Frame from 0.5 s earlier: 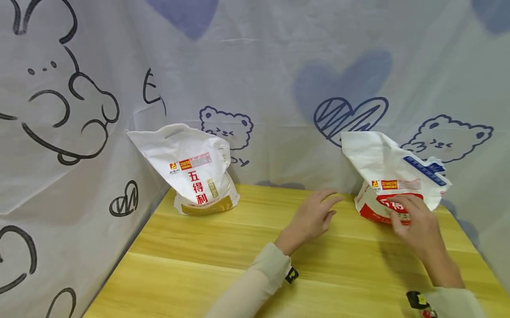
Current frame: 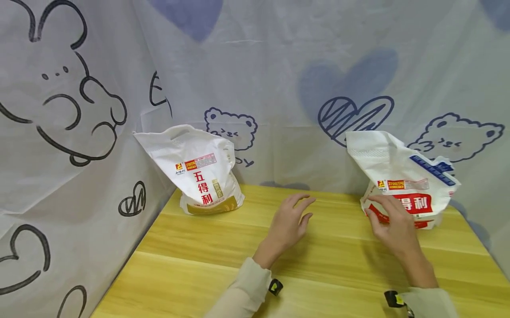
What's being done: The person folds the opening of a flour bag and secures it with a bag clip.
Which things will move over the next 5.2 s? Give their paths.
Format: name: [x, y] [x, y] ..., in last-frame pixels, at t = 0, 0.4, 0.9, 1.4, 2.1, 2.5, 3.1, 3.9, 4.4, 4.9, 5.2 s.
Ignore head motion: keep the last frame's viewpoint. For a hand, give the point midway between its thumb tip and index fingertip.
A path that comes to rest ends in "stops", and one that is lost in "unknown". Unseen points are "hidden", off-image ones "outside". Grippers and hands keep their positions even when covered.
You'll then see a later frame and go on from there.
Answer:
white flour bag with gold band: [198, 171] [198, 171] [198, 171] [198, 171] [198, 171] [198, 171] [197, 170] [196, 172] [198, 174] [207, 174] [215, 174]
left hand: [309, 203] [282, 200] [251, 199] [228, 198] [205, 197] [201, 197] [202, 194] [199, 195] [200, 196] [208, 197] [217, 197]
right hand: [360, 202] [342, 200] [315, 197] [284, 195] [252, 192] [234, 194] [217, 193] [217, 192] [218, 192] [226, 193] [235, 194]

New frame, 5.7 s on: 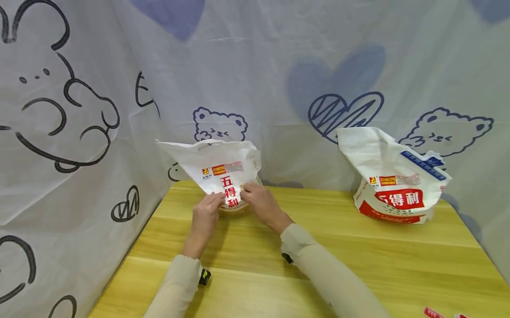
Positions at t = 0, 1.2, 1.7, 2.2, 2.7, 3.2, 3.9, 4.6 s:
white flour bag with gold band: [223, 175] [273, 172] [288, 172] [291, 172] stops
left hand: [224, 198] [270, 195] [284, 194] [286, 193] [286, 195] [292, 173] [301, 134] [295, 142]
right hand: [243, 195] [288, 195] [305, 196] [308, 196] [307, 195] [315, 181] [328, 150] [323, 161]

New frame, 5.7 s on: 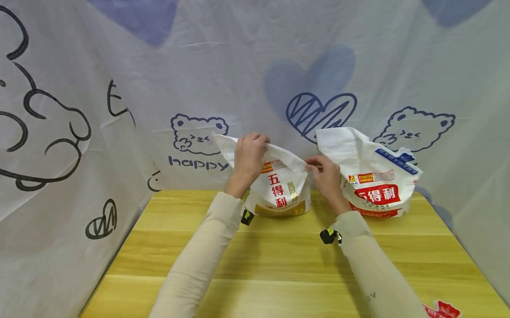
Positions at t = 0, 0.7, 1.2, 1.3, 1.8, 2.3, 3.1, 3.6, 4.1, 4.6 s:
right hand: [303, 162] [305, 165] [315, 177] [317, 181] [340, 207] [357, 226] [385, 255] [406, 282] [424, 303] [428, 301]

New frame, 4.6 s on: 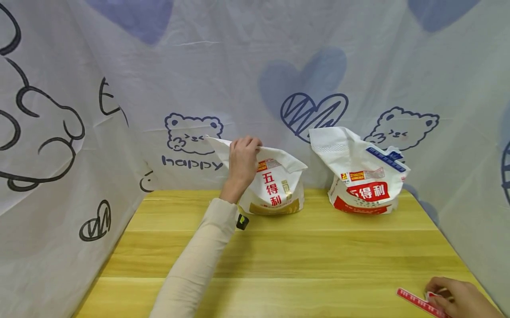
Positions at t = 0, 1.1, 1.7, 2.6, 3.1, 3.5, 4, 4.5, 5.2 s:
red and white bag clip: [426, 303] [442, 287] [436, 271] [419, 251] [412, 242] [400, 234] [391, 226] [379, 217] [362, 203]
right hand: [416, 293] [426, 274] [421, 260] [408, 242] [398, 234] [385, 227] [375, 219] [361, 208] [347, 196]

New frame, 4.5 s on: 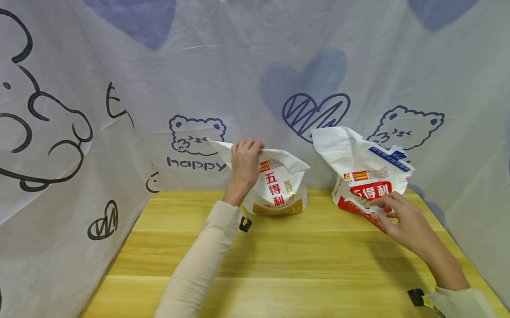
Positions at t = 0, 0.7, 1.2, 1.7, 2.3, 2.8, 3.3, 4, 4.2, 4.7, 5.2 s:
red and white bag clip: [370, 215] [353, 200] [338, 193] [330, 182] [318, 167] [310, 160] [301, 154] [297, 155] [293, 155] [285, 159] [284, 159]
right hand: [363, 208] [349, 196] [336, 188] [328, 177] [320, 163] [312, 156] [302, 148] [297, 149] [294, 149] [285, 153] [285, 154]

